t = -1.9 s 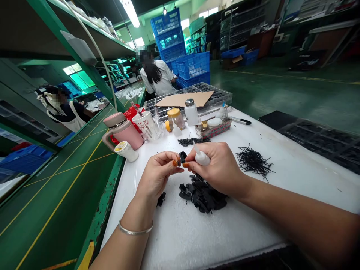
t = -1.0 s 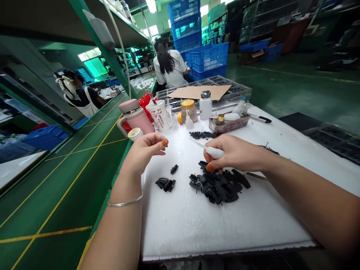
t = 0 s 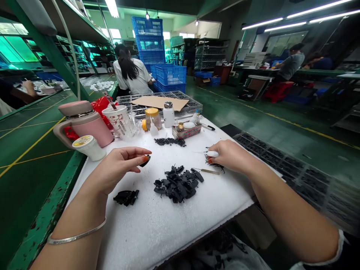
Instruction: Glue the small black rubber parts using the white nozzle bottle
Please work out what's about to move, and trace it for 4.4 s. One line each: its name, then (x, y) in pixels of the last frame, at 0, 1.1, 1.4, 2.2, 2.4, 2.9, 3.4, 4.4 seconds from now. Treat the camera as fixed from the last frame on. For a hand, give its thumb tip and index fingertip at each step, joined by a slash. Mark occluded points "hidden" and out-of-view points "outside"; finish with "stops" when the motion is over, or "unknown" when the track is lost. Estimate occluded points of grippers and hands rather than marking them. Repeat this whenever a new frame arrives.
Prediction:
white nozzle glue bottle: (212, 154) (171, 134) (168, 146) (165, 157) (160, 163) (168, 151) (176, 134) (183, 126)
small black rubber part: (145, 160) (149, 153) (151, 153) (153, 152) (153, 151) (151, 150) (150, 146) (155, 152)
left hand: (149, 157)/(150, 154) (149, 158)/(150, 144) (151, 157)/(153, 145) (154, 157)/(156, 146) (160, 162)/(161, 152) (157, 157)/(156, 148) (154, 151)/(154, 149) (157, 155)/(159, 150)
right hand: (212, 160)/(212, 162) (152, 146)/(156, 147) (156, 149)/(157, 153) (161, 154)/(156, 158) (161, 158)/(152, 161) (155, 151)/(156, 155) (163, 135)/(166, 135) (176, 126)/(182, 126)

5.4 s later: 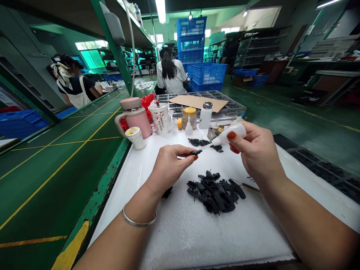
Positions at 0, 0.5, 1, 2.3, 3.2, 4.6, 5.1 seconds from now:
white nozzle glue bottle: (232, 134) (232, 134) (231, 135) (221, 144) (218, 147) (225, 144) (235, 137)
small black rubber part: (196, 153) (196, 153) (196, 153) (197, 151) (201, 152) (207, 153) (215, 144)
left hand: (198, 156)/(199, 152) (199, 156)/(199, 152) (199, 157)/(199, 153) (201, 158)/(197, 154) (204, 159)/(199, 154) (158, 180)/(161, 184) (162, 175)/(164, 179)
right hand: (226, 131)/(225, 136) (225, 133)/(225, 137) (225, 133)/(225, 138) (207, 152)/(210, 141) (201, 152)/(204, 152) (207, 148)/(216, 157) (218, 139)/(223, 146)

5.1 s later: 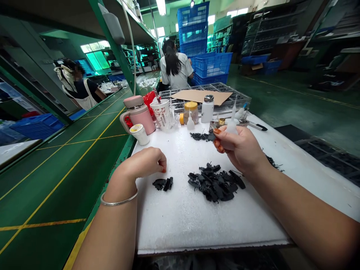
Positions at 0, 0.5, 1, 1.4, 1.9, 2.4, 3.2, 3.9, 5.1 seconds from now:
white nozzle glue bottle: (231, 128) (251, 119) (256, 116) (242, 122) (220, 140) (218, 144) (216, 148) (214, 149) (211, 151)
small black rubber part: (212, 136) (228, 121) (231, 118) (221, 126) (201, 150) (199, 153) (197, 157) (196, 159) (195, 164)
left hand: (164, 167)/(166, 171) (200, 139)/(203, 141) (211, 142)/(213, 144) (202, 141)/(200, 138) (190, 147)/(186, 147) (189, 148)/(186, 147) (192, 152)/(189, 151) (195, 155)/(189, 152) (192, 165)/(194, 141)
right hand: (214, 131)/(219, 137) (233, 118)/(235, 121) (236, 114)/(237, 120) (223, 121)/(225, 131) (201, 147)/(207, 154) (198, 151)/(205, 158) (195, 155)/(204, 161) (194, 157)/(204, 164) (194, 163)/(202, 165)

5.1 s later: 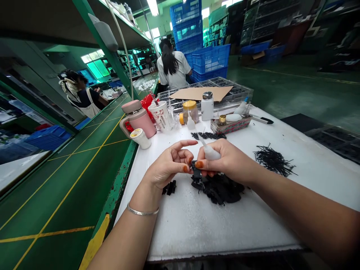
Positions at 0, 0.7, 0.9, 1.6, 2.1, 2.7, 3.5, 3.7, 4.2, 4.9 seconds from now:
white nozzle glue bottle: (211, 153) (233, 128) (252, 113) (259, 155) (261, 134) (208, 152) (206, 161) (199, 171) (210, 141) (214, 143)
small black rubber part: hidden (171, 187) (170, 180) (180, 155) (181, 153) (185, 160) (186, 159) (187, 157) (188, 149) (196, 153)
left hand: (192, 169)/(194, 142) (172, 193)/(171, 186) (172, 185)/(168, 181) (182, 160)/(184, 147) (182, 158)/(184, 144) (186, 163)/(190, 149) (187, 161)/(192, 149) (188, 162)/(192, 150) (189, 152)/(189, 145) (191, 157)/(199, 149)
right hand: (194, 167)/(203, 168) (214, 137)/(228, 143) (229, 120)/(240, 128) (266, 162)/(258, 163) (246, 145)/(248, 148) (190, 155)/(191, 158) (201, 158)/(191, 163) (197, 161)/(190, 168) (193, 149)/(195, 150) (198, 153)/(198, 146)

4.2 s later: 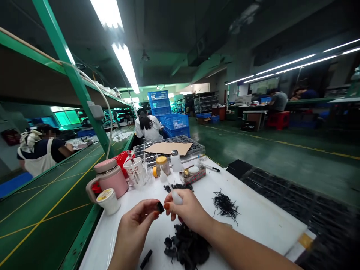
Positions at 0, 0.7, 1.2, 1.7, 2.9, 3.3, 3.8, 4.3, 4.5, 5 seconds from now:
white nozzle glue bottle: (177, 197) (179, 198) (178, 198) (182, 185) (183, 186) (183, 187) (184, 185) (176, 198) (175, 202) (197, 177)
small black rubber part: (160, 208) (166, 211) (165, 206) (157, 205) (158, 208) (158, 207) (158, 207) (161, 207) (163, 206) (185, 182)
left hand: (160, 211)/(161, 203) (162, 216)/(168, 207) (166, 209)/(167, 206) (158, 205)/(157, 206) (161, 209)/(162, 206) (161, 209)/(161, 206) (161, 209)/(161, 206) (161, 209)/(158, 204) (163, 209)/(160, 208) (147, 202)/(146, 202)
right hand: (163, 207)/(165, 207) (167, 210)/(168, 203) (164, 207)/(169, 205) (177, 186)/(175, 176) (179, 188)/(180, 186) (179, 188)/(180, 187) (181, 187)/(181, 184) (165, 208)/(170, 201) (162, 209)/(167, 209) (185, 177)/(189, 186)

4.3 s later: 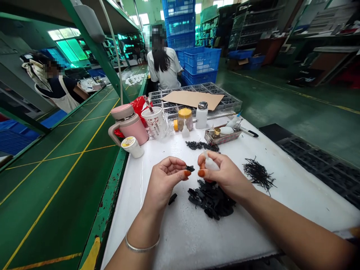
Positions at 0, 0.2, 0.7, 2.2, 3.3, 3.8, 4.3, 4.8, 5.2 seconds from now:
white nozzle glue bottle: (211, 164) (210, 168) (247, 145) (242, 146) (232, 169) (232, 171) (234, 174) (231, 178) (230, 180)
small black rubber part: (190, 169) (193, 169) (225, 148) (224, 148) (212, 173) (212, 174) (212, 178) (210, 182) (210, 183)
left hand: (191, 172)/(185, 164) (193, 172)/(188, 168) (174, 161)/(171, 160) (195, 149)/(193, 150) (198, 167)/(193, 166) (201, 172)/(197, 169) (201, 172)/(195, 169) (206, 175)/(199, 174) (206, 178)/(202, 177)
right hand: (198, 173)/(201, 164) (193, 173)/(198, 173) (228, 143)/(229, 154) (226, 143)/(230, 155) (212, 170)/(221, 181) (213, 173)/(222, 183) (214, 176)/(224, 188) (213, 182)/(218, 191) (213, 185)/(217, 195)

